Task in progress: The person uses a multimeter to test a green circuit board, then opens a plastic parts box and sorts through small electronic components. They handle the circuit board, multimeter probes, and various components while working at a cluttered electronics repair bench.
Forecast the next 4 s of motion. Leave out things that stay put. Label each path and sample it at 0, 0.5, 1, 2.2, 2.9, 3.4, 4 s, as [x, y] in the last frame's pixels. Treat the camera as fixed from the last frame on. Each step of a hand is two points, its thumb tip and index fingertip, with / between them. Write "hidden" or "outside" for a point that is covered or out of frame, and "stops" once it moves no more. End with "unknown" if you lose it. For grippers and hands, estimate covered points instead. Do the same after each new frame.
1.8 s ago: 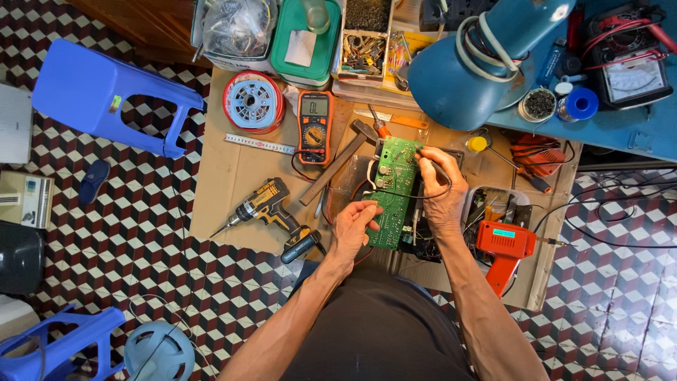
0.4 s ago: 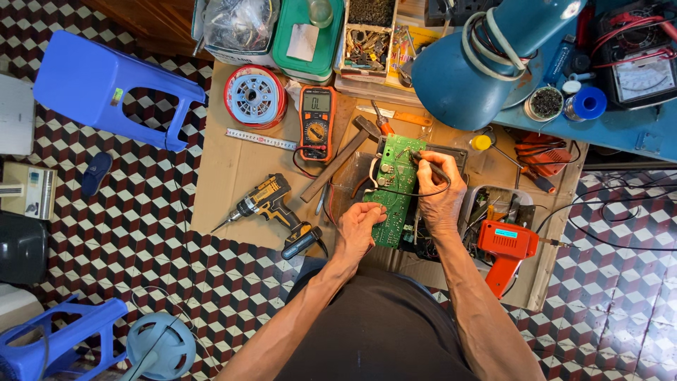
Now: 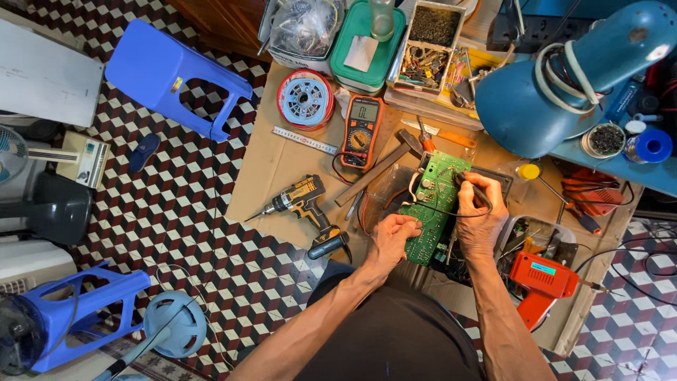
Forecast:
black multimeter probe: [473, 188] [473, 191] [471, 191] [470, 193] [431, 243] [419, 222] [419, 221]
red multimeter probe: [403, 226] [403, 228] [403, 228] [403, 229] [344, 200] hidden hidden
left hand: [413, 223]/[415, 222] [411, 225]/[413, 223] [410, 225]/[412, 221] [410, 226]/[413, 223] [363, 190]/[362, 194] [362, 134]/[354, 140] [366, 137]/[357, 137]
right hand: [468, 183]/[469, 179] [466, 185]/[468, 181] [464, 185]/[466, 181] [462, 187]/[465, 182] [413, 218]/[416, 227] [403, 207]/[406, 207] [405, 206]/[407, 209]

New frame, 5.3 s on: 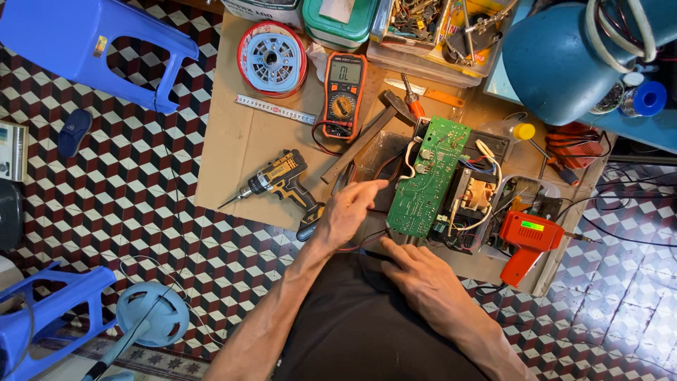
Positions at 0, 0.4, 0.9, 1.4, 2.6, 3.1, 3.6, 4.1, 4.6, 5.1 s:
black multimeter probe: [385, 257] [474, 243] [455, 234] [419, 207] [429, 212] [449, 226] [484, 202] [491, 173] [488, 170] [487, 169]
red multimeter probe: hidden [384, 200] [394, 204] [387, 207] [399, 211] [395, 208] [397, 212] [399, 208] [401, 206] [407, 206]
left hand: [373, 187]/[385, 180] [404, 201]/[402, 188] [411, 199]/[410, 193] [391, 195]/[395, 198] [412, 196]/[412, 195] [409, 195]/[410, 197] [406, 193]/[409, 196] [409, 192]/[411, 195] [415, 194]/[412, 196] [415, 196]/[413, 195]
right hand: [403, 281]/[385, 264] [464, 235]/[468, 221] [442, 222]/[443, 209] [420, 208]/[420, 200] [424, 206]/[428, 204] [436, 218]/[444, 203] [476, 187]/[484, 178] [482, 168]/[484, 160] stops

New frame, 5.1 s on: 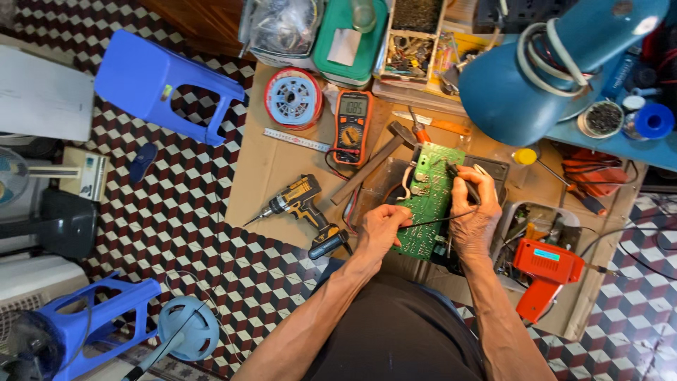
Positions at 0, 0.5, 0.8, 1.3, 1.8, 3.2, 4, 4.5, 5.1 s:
black multimeter probe: [465, 183] [467, 186] [467, 186] [467, 185] [467, 186] [463, 185] [466, 190] [466, 195] [412, 291]
red multimeter probe: [400, 222] [399, 223] [399, 223] [399, 222] [399, 222] [399, 216] [399, 217] [399, 223] [338, 246]
left hand: [405, 212]/[406, 213] [408, 213]/[410, 214] [407, 214]/[409, 216] [407, 213]/[409, 214] [408, 213]/[409, 214] [409, 208]/[409, 209] [407, 210]/[408, 212] [409, 217]/[409, 217] [338, 201]/[346, 197]
right hand: [460, 179]/[462, 175] [462, 181]/[465, 177] [461, 182]/[464, 178] [462, 183]/[465, 178] [462, 182]/[465, 178] [458, 182]/[461, 175] [458, 183]/[462, 178] [460, 189]/[463, 183] [410, 305]/[409, 293]

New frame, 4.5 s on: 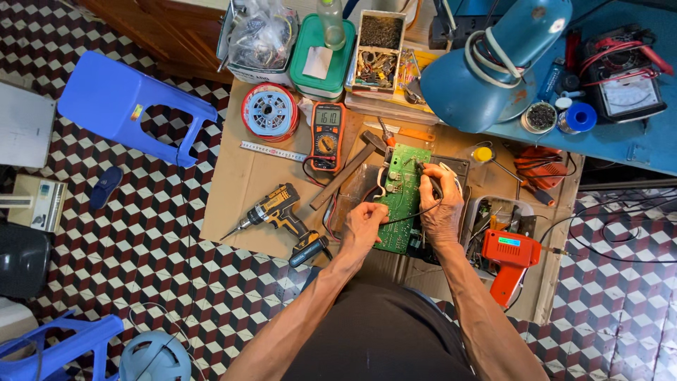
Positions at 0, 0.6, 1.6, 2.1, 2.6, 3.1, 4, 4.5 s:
black multimeter probe: [432, 182] [390, 272] hidden hidden hidden hidden hidden hidden
red multimeter probe: [376, 217] [320, 242] hidden hidden hidden [336, 186] stops
red soldering gun: [510, 253] [510, 253] [510, 253] [501, 250] [569, 256] [469, 202] [462, 206] [462, 208]
left hand: [385, 209]/[385, 211] [318, 199]/[326, 196] [399, 164]/[395, 163] [406, 154]/[400, 152] [409, 151]/[395, 156] [406, 153]/[393, 158] [401, 149]/[397, 149] [404, 152]/[398, 151]
right hand: [426, 177]/[428, 172] [389, 286]/[388, 274] [478, 273]/[488, 268] [488, 272]/[530, 265] [531, 258]/[559, 247] [432, 208]/[433, 207] [427, 209]/[429, 207] [427, 211]/[427, 211]

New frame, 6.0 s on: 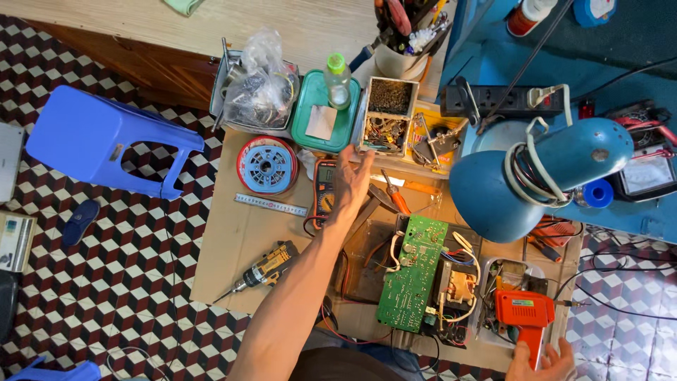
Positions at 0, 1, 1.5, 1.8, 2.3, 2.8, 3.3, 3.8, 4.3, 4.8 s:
red soldering gun: [525, 313] [547, 311] stops
white two-compartment parts tray: [387, 116] [334, 213] [229, 240] [233, 228] [239, 236] [237, 239] [230, 239] [222, 226] stops
helping-hands magnifier stand: [446, 135] [446, 135] [446, 135] [443, 127] [432, 138] [311, 225] [262, 225] [253, 218] stops
left hand: [371, 150]/[352, 143] [315, 236]/[317, 242] [219, 260]/[220, 247] [226, 250]/[228, 240] [232, 261]/[225, 251] [226, 259]/[225, 249] [220, 262]/[219, 252] [182, 269]/[178, 260] [371, 159]/[376, 160] [379, 137]/[381, 145]
right hand: [522, 338]/[563, 343] [465, 327]/[477, 309] [389, 214]/[403, 195] [413, 159]/[448, 142] [432, 128]/[434, 130] [303, 211]/[306, 207] [265, 219]/[259, 212] [286, 220]/[287, 200] [406, 238]/[403, 224] [454, 240]/[445, 229]

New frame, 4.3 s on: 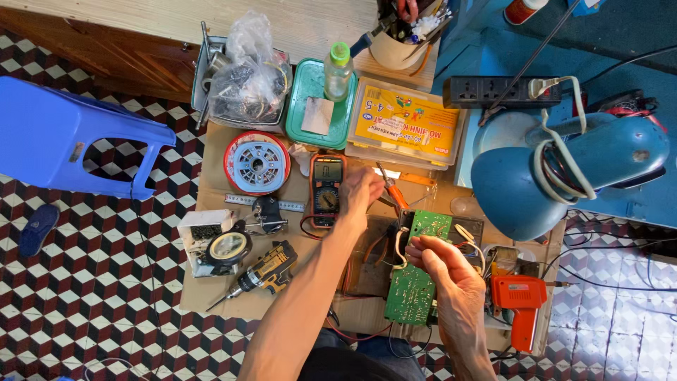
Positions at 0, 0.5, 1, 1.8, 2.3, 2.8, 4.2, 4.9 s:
plastic parts box with yellow label: [405, 123] [405, 123] [405, 123] [406, 128] [402, 134] [408, 133] [406, 155] [418, 169]
left hand: [369, 169]/[371, 168] [369, 143]/[369, 151] [375, 151]/[373, 160] [391, 148]/[384, 156] [386, 147]/[378, 156] [364, 157]/[348, 149] [346, 162]/[350, 165] [379, 163]/[388, 168]
right hand: [429, 254]/[421, 239] [469, 251]/[457, 240] [456, 250]/[445, 239] [458, 249]/[447, 239] [445, 231]/[433, 224] [408, 148]/[405, 152] [407, 164]/[408, 166] [430, 176]/[426, 172]

